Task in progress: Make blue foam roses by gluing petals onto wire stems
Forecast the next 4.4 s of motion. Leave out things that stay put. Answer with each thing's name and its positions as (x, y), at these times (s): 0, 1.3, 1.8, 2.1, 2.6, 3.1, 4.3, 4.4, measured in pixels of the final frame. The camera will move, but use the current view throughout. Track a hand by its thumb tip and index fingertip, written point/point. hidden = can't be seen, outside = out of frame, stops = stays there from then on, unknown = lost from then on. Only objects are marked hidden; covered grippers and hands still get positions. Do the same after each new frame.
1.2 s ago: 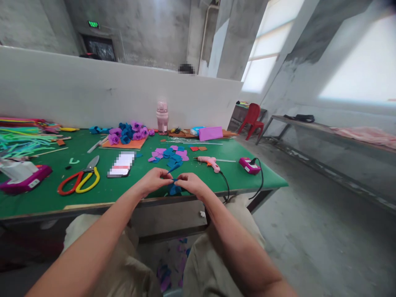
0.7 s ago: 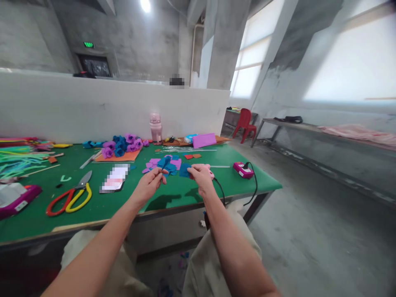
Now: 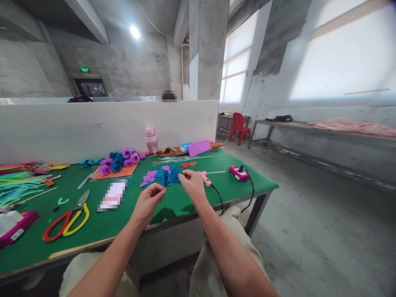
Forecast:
right hand: (180, 175)/(179, 180) (178, 177)/(176, 183) (176, 178)/(175, 184) (176, 178)/(175, 184) (175, 178)/(174, 183) (180, 174)/(178, 178) (174, 179)/(171, 181) (173, 180)/(171, 180)

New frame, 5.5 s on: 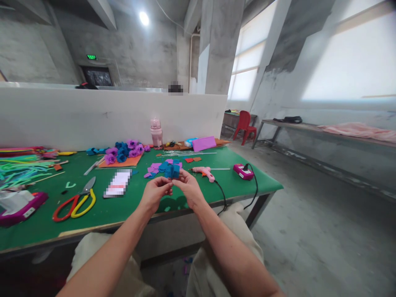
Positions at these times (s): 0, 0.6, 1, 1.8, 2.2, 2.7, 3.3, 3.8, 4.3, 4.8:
left hand: (175, 183)/(171, 184) (162, 174)/(163, 174) (163, 177)/(161, 178) (167, 178)/(166, 179) (172, 182)/(170, 182) stops
right hand: (173, 181)/(171, 172) (170, 184)/(172, 176) (167, 189)/(168, 182) (171, 183)/(173, 179) (172, 183)/(174, 179) (173, 184)/(176, 181) (172, 183)/(177, 182) (172, 184)/(176, 182) (174, 182)/(176, 180) (174, 181)/(175, 181)

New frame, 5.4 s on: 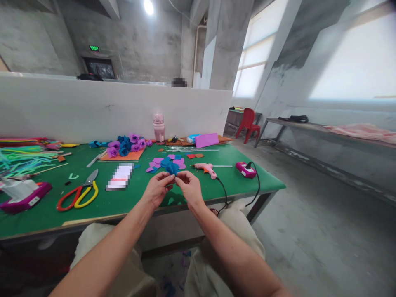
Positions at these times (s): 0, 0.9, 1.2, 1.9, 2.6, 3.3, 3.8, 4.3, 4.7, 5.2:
blue foam rose on wire stem: (171, 167) (170, 166) (171, 167) (169, 166) (164, 168) stops
pink hot glue gun: (207, 168) (207, 168) (207, 168) (206, 166) (179, 163) (168, 169) stops
left hand: (176, 177)/(169, 177) (175, 176)/(172, 175) (172, 175)/(167, 174) (170, 177)/(165, 176) (160, 172)/(155, 172) (161, 174)/(157, 172) stops
right hand: (175, 178)/(176, 176) (175, 177)/(176, 174) (198, 164)/(198, 165) (206, 165)/(207, 170) (190, 163)/(185, 165) (184, 171)/(183, 179) (183, 173)/(181, 177) stops

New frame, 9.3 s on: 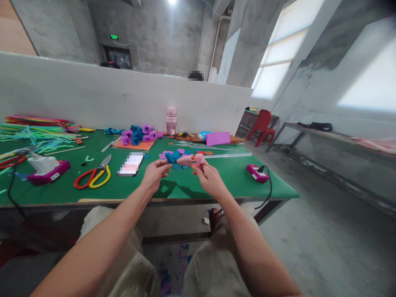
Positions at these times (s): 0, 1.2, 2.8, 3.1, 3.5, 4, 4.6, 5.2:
pink hot glue gun: (193, 159) (201, 159) (215, 165) (219, 165) stops
left hand: (173, 165)/(170, 164) (173, 164)/(169, 163) (171, 165)/(167, 164) (176, 166)/(172, 165) (178, 168)/(173, 167) (180, 169)/(176, 169) stops
right hand: (195, 167)/(193, 172) (203, 161)/(198, 164) (217, 163)/(221, 164) (185, 166)/(182, 166) (183, 166)/(180, 165) (180, 167)/(179, 166) (181, 167)/(180, 166) (178, 171)/(175, 166)

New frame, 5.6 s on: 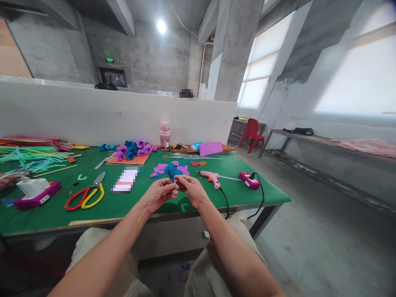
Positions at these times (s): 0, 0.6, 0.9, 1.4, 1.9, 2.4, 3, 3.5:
right hand: (179, 176)/(175, 178) (175, 181)/(176, 182) (175, 182)/(175, 180) (175, 181)/(174, 180) (174, 182)/(174, 176) (175, 182)/(172, 180) (171, 184)/(170, 179) (175, 183)/(170, 178)

